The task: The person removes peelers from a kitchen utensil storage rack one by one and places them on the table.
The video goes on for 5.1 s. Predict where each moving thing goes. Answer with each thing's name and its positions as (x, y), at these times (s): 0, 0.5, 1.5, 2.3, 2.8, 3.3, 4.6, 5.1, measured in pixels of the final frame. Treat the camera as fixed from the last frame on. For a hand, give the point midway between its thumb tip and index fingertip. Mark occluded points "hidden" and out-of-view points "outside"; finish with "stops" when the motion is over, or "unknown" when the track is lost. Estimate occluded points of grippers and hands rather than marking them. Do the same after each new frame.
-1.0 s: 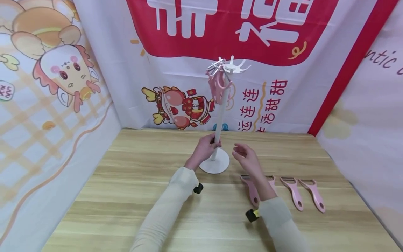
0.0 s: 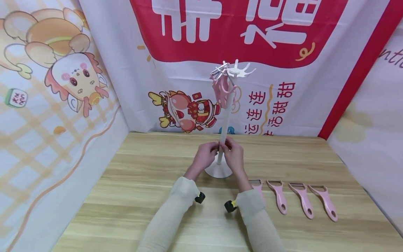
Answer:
pink peeler: (223, 92) (223, 92) (225, 91) (225, 93) (216, 111) (204, 130) (184, 172) (183, 185)
left hand: (217, 147) (216, 129) (225, 99) (225, 100) (214, 117) (202, 138) (181, 177) (181, 187)

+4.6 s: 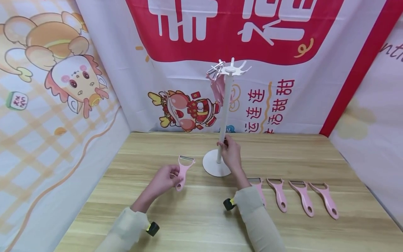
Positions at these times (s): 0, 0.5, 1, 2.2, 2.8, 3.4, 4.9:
pink peeler: (183, 172) (183, 184) (181, 185) (180, 187) stops
left hand: (180, 176) (180, 186) (179, 189) (175, 191) (190, 152) (204, 108) (213, 91)

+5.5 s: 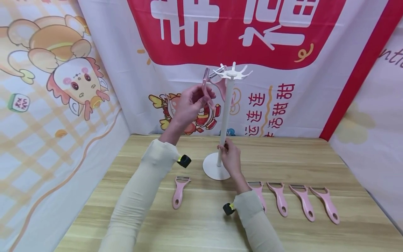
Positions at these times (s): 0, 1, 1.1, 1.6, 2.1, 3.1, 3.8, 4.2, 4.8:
pink peeler: (207, 92) (196, 102) (196, 104) (192, 113) (186, 122) (172, 147) (165, 161) (165, 170) (163, 181)
left hand: (208, 94) (197, 106) (197, 108) (192, 117) (186, 126) (172, 152) (165, 165) (163, 174) (160, 183)

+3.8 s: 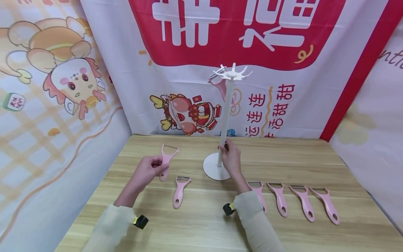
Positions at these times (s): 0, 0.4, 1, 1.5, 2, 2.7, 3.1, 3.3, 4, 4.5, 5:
pink peeler: (166, 160) (167, 169) (164, 180) (165, 185) (163, 188) (162, 190) (161, 190) (160, 190) (161, 194) stops
left hand: (166, 165) (164, 173) (161, 182) (161, 187) (161, 189) (159, 191) (158, 191) (158, 191) (172, 165) (195, 138) (209, 108)

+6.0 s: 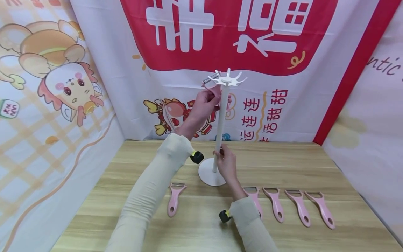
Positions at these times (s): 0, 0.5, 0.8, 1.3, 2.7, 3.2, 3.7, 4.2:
pink peeler: (215, 90) (214, 85) (213, 84) (206, 87) (179, 121) (171, 136) (160, 150) (149, 165)
left hand: (220, 94) (218, 92) (217, 89) (209, 90) (178, 124) (170, 142) (160, 156) (150, 170)

